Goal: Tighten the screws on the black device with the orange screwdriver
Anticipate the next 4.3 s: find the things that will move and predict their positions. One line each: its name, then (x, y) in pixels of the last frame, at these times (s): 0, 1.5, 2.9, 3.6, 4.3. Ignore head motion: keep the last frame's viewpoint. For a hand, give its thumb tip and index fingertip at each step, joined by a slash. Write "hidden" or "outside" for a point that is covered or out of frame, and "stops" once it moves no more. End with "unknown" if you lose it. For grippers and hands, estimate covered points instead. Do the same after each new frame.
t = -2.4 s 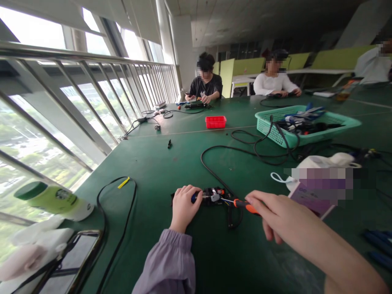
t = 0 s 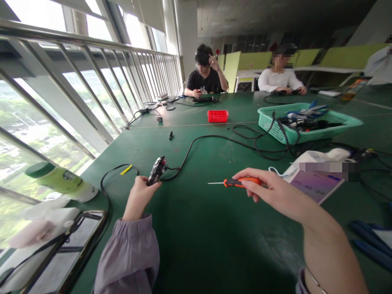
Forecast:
orange and black screwdriver: (238, 183) (231, 182) (222, 185) (222, 187) (217, 183)
black corded device: (154, 174) (212, 182) (201, 178) stops
left hand: (161, 182)/(151, 182) (213, 183)/(211, 179) (191, 206)/(198, 199) (198, 206)/(201, 204) (207, 182)/(209, 181)
right hand: (241, 181)/(233, 182) (230, 186)/(231, 186) (222, 188)/(222, 187) (223, 190)/(215, 182) (218, 186)/(211, 179)

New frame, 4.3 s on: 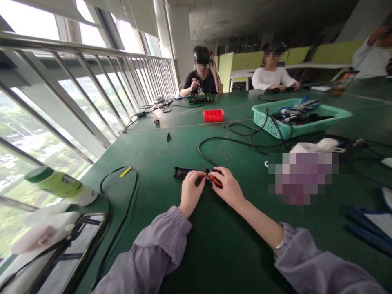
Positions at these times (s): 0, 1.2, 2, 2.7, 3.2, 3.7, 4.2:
orange and black screwdriver: (214, 180) (224, 177) (218, 181) (218, 180) (234, 186) (237, 177) (238, 178)
black corded device: (197, 175) (198, 176) (196, 178) (196, 176) (197, 178) (196, 183) (197, 183)
left hand: (204, 179)/(206, 178) (194, 191)/(193, 187) (209, 184)/(212, 184) (209, 184)/(212, 180) (204, 183)/(201, 168) (208, 184)/(200, 176) (210, 186)/(203, 176)
right hand: (215, 183)/(209, 176) (224, 179)/(222, 175) (219, 185)/(216, 179) (219, 183)/(216, 178) (228, 180)/(235, 185) (236, 168)/(238, 175) (236, 170)/(238, 177)

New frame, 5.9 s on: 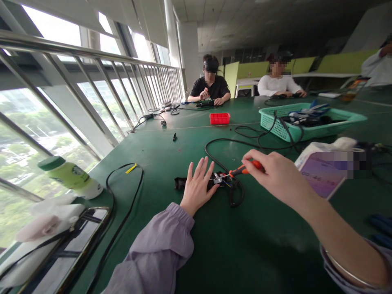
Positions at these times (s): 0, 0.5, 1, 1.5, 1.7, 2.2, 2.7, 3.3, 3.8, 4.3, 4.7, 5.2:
orange and black screwdriver: (240, 171) (239, 174) (239, 172) (237, 170) (240, 176) (238, 178) (239, 173) (239, 173) (239, 179) (240, 178) (239, 177) (235, 173)
left hand: (218, 184)/(214, 163) (218, 185)/(213, 170) stops
right hand: (245, 163)/(245, 165) (242, 167)/(245, 168) (244, 171)/(241, 163) (243, 174)/(237, 166) (240, 169)/(245, 178) (239, 169)/(242, 177) (241, 168)/(239, 166) (239, 170)/(243, 172) (239, 171)/(245, 179) (241, 176)/(245, 179) (237, 177)/(250, 182) (236, 173)/(241, 175)

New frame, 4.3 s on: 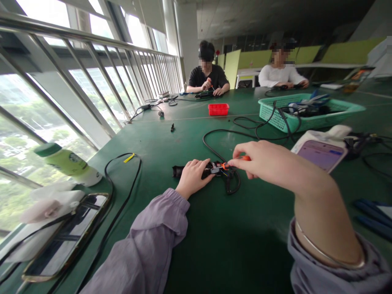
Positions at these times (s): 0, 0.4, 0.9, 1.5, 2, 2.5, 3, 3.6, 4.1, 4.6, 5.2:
orange and black screwdriver: (233, 163) (232, 162) (228, 157) (228, 156) (231, 165) (232, 163) (231, 159) (230, 164) (229, 161) (228, 155) (230, 153)
right hand: (234, 161)/(238, 164) (230, 162)/(242, 166) (229, 157)/(234, 159) (231, 157)/(226, 153) (234, 157)/(238, 163) (233, 157)/(235, 161) (234, 159)/(229, 153) (230, 157)/(235, 165) (229, 161)/(229, 162) (232, 152)/(228, 153) (236, 155)/(233, 151)

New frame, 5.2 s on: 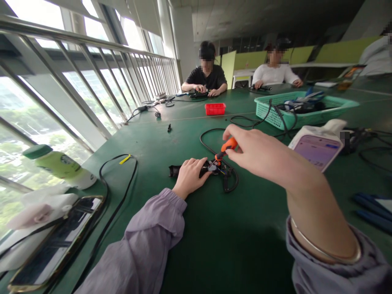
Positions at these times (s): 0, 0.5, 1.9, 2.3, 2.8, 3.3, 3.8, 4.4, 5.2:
orange and black screwdriver: (225, 149) (225, 153) (215, 149) (221, 149) (241, 183) stops
right hand: (231, 151)/(229, 148) (223, 153)/(229, 157) (212, 151)/(212, 143) (211, 142)/(220, 154) (246, 189)/(242, 182) (248, 181)/(244, 177) (253, 179)/(248, 176) (248, 186)/(251, 176) (251, 185)/(246, 179)

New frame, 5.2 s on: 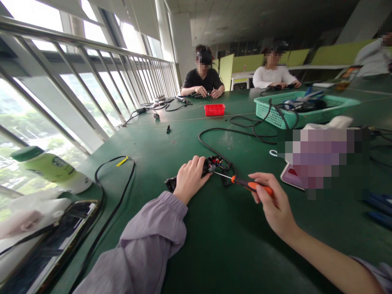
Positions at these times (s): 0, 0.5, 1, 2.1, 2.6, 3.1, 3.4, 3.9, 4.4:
right hand: (257, 186)/(251, 180) (253, 189)/(257, 176) (251, 190)/(253, 180) (250, 191)/(250, 182) (250, 190)/(248, 183) (254, 183)/(247, 184) (257, 179)/(249, 181) (256, 179)/(255, 172) (258, 178)/(256, 176)

